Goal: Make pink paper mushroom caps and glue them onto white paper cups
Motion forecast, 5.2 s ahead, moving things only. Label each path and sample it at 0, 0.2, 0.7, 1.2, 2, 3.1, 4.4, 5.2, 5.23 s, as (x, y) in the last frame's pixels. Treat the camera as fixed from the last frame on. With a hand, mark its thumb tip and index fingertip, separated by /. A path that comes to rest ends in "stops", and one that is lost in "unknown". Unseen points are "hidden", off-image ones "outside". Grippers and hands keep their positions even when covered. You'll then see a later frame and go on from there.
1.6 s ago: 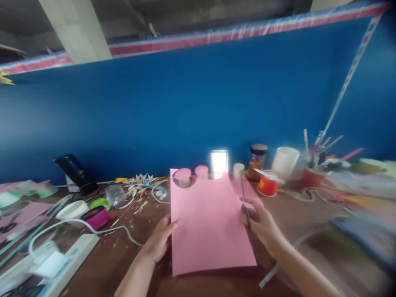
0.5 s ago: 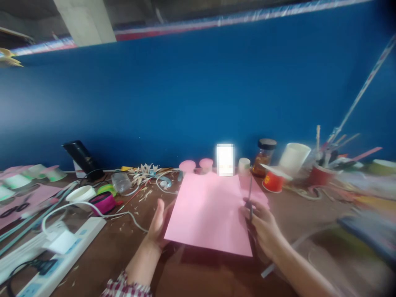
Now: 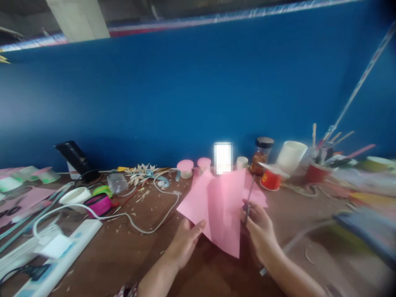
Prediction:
black-handled scissors: (248, 205) (252, 203) (244, 207) (236, 210) (238, 237) (235, 232) (230, 227) (234, 227) (234, 227)
pink paper sheet with scalloped edge: (217, 207) (215, 206) (207, 203) (185, 186) (182, 189) (194, 195) (196, 198) stops
left hand: (205, 220)/(207, 208) (209, 225)/(210, 209) (201, 217)/(201, 208) (176, 200)/(174, 194) (172, 198)/(172, 194) (182, 204)/(184, 199) (184, 204)/(185, 201) stops
right hand: (239, 209)/(244, 201) (241, 207)/(246, 199) (233, 216)/(240, 204) (228, 224)/(231, 208) (231, 240)/(225, 233) (229, 238)/(224, 237) (228, 233)/(229, 234) (235, 236)/(234, 235) (234, 237)/(234, 235)

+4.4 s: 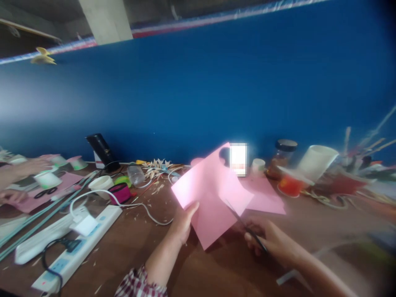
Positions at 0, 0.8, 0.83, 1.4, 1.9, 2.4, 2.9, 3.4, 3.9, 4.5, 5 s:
pink paper sheet with scalloped edge: (212, 196) (211, 198) (211, 198) (221, 202) (222, 203) (222, 202) (224, 204) (226, 208) (226, 208) (227, 210) (228, 211)
left hand: (200, 201)/(200, 197) (200, 202)/(199, 199) (200, 202)/(200, 199) (207, 207)/(202, 196) (207, 208)/(202, 198) (207, 207)/(203, 198) (209, 208)/(208, 204) (213, 213)/(214, 206) (215, 213)/(215, 207) (214, 212)/(215, 207) (218, 217)/(219, 212)
right hand: (244, 235)/(245, 236) (251, 239)/(250, 237) (251, 239)/(250, 237) (246, 235)/(248, 236) (245, 235)/(247, 237) (245, 235)/(246, 237) (243, 234)/(245, 235) (242, 231)/(245, 234) (241, 230)/(243, 231) (244, 230)/(242, 231) (244, 227)/(241, 228)

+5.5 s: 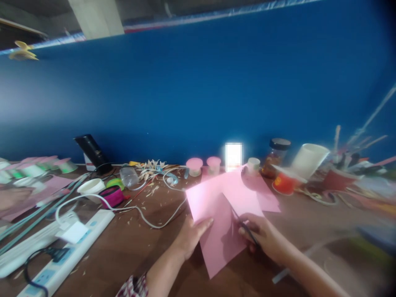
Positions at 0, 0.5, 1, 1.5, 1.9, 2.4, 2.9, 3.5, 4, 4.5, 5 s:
black-handled scissors: (241, 223) (241, 220) (240, 219) (241, 218) (241, 217) (245, 217) (250, 209) (262, 211) (255, 216) (252, 217) (252, 219)
pink paper sheet with scalloped edge: (224, 212) (232, 212) (233, 211) (236, 212) (238, 214) (244, 213) (268, 232) stops
rectangular pink paper piece: hidden hidden hidden hidden hidden hidden (224, 236) (169, 210) (176, 204) (190, 245) (202, 236)
left hand: (214, 217)/(214, 211) (218, 222)/(219, 216) (220, 224)/(220, 216) (220, 226)/(222, 218) (222, 229)/(224, 221) (224, 234)/(227, 222) (218, 227)/(220, 218) (167, 198)/(163, 194) (174, 198)/(175, 200) (184, 223)/(184, 214) (179, 228)/(184, 227)
right hand: (238, 228)/(239, 229) (239, 225)/(237, 225) (239, 224)/(238, 225) (239, 224)/(239, 224) (240, 223)/(239, 222) (241, 222)/(241, 221) (246, 213)/(245, 211) (256, 214)/(253, 206) (249, 220)/(249, 211) (247, 223)/(247, 214) (247, 224)/(246, 214)

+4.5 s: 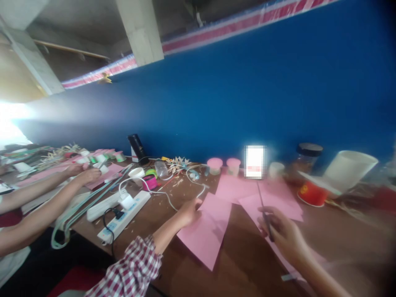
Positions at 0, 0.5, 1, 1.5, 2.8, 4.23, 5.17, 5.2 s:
black-handled scissors: (264, 214) (264, 216) (264, 215) (263, 217) (316, 199) (281, 209) (271, 209) (270, 209)
pink paper sheet with scalloped edge: (260, 216) (260, 216) (260, 216) (260, 216) (310, 228) (239, 185) (262, 204) (265, 203)
rectangular pink paper piece: (207, 229) (217, 224) (213, 213) (206, 203) (200, 198) stops
left hand: (202, 211)/(203, 204) (198, 214)/(202, 214) (212, 218)/(208, 210) (216, 214)/(210, 209) (250, 206)/(247, 204) (224, 190)/(226, 183) unknown
right hand: (258, 218)/(260, 212) (258, 218)/(259, 212) (257, 220)/(259, 212) (256, 220)/(257, 211) (305, 198)/(308, 195) (274, 204)/(273, 201) (263, 211)/(264, 203) (262, 212)/(263, 204)

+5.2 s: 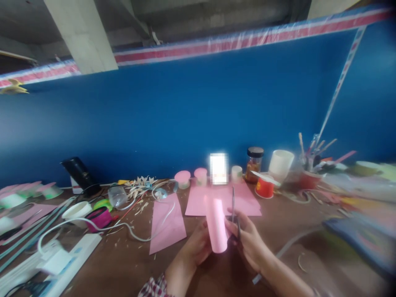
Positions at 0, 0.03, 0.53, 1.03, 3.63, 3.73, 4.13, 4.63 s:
black-handled scissors: (235, 215) (234, 216) (238, 211) (243, 211) (247, 216) (246, 215) (229, 225) (220, 241)
pink paper sheet with scalloped edge: (215, 223) (215, 224) (218, 207) (219, 206) (214, 209) (213, 208) (194, 201) (191, 200)
right hand: (228, 220)/(229, 211) (227, 221)/(228, 211) (230, 218)/(233, 209) (232, 214)/(237, 205) (231, 222)/(241, 208) (231, 223)/(241, 208) (233, 230)/(222, 225) (230, 249)/(216, 252)

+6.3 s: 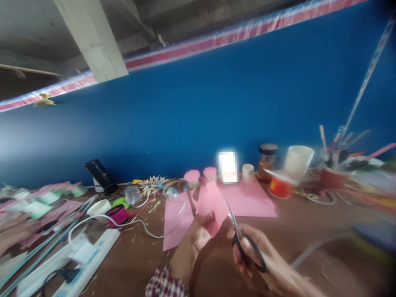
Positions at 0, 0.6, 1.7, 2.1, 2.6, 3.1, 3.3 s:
black-handled scissors: (238, 232) (238, 230) (241, 225) (241, 226) (241, 224) stops
right hand: (240, 238)/(231, 239) (239, 233)/(231, 238) (242, 224)/(236, 232) (240, 224)/(237, 233) (243, 222)/(237, 230) (244, 220)/(241, 231) (242, 221)/(240, 232)

